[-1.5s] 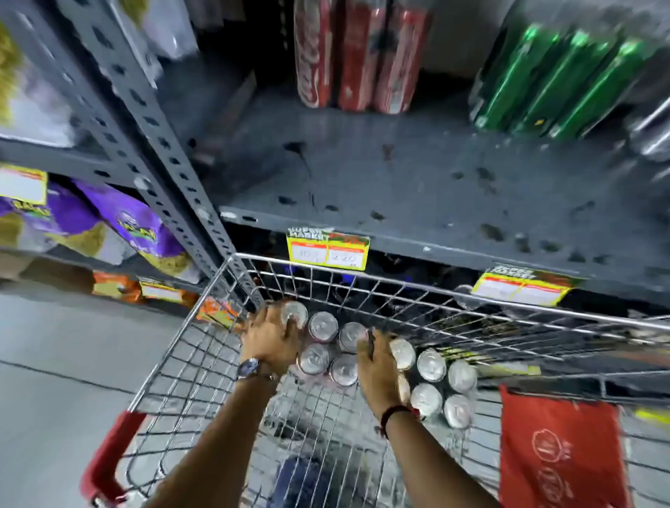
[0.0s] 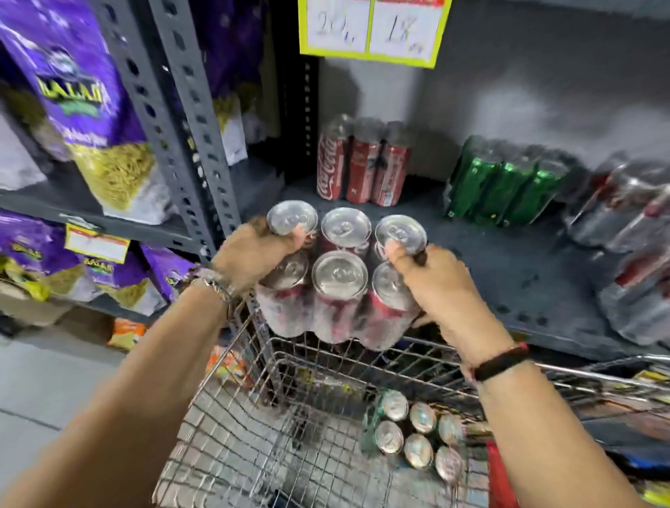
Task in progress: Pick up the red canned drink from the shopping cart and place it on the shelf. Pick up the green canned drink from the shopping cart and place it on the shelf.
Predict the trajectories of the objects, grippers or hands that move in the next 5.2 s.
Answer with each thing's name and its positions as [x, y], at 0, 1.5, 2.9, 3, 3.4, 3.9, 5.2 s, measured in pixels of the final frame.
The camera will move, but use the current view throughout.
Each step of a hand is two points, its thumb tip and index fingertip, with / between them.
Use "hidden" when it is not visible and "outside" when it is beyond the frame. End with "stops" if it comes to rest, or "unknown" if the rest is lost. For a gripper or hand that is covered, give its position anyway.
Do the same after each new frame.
red can six-pack: [339, 274] [338, 214] stops
green can six-pack: [416, 436] [420, 432] [533, 292] [527, 265] [510, 236] [501, 241] [519, 257]
left hand: [320, 227]/[308, 231] [403, 414]/[366, 388] [486, 264]/[496, 274] [488, 234]/[500, 243] [489, 206]/[496, 215] [461, 284]/[439, 250] [474, 302]/[450, 273]
right hand: [384, 238]/[397, 261] [445, 437]/[449, 438] [583, 258]/[574, 279] [574, 229]/[568, 246] [556, 201]/[551, 219] [510, 286]/[537, 266] [522, 314]/[549, 294]

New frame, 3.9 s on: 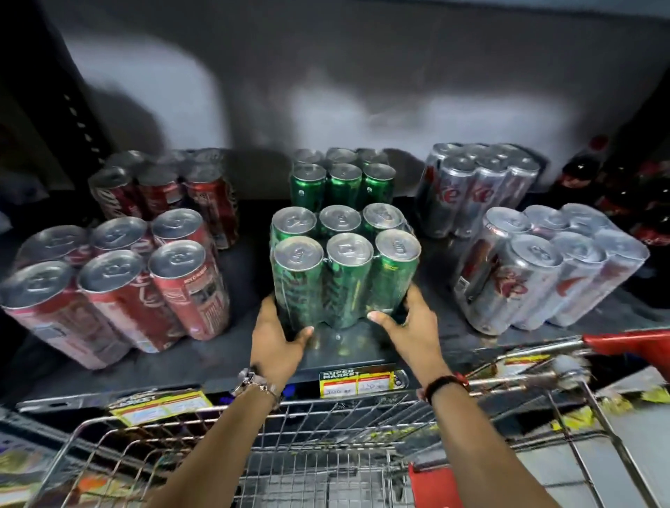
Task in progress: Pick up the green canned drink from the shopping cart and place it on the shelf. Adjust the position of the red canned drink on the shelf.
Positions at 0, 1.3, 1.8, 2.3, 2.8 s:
red can six-pack: [124, 287] [124, 287] [124, 287] [138, 296] [140, 295]
green can six-pack: [343, 265] [365, 279] stops
left hand: [313, 326]/[283, 291] [332, 344]/[300, 316] [129, 361]/[38, 355] [118, 367]/[83, 340] [114, 371]/[82, 340]
right hand: [366, 312]/[390, 279] [383, 341]/[406, 307] [196, 345]/[236, 289] [183, 354]/[213, 318] [174, 359]/[217, 326]

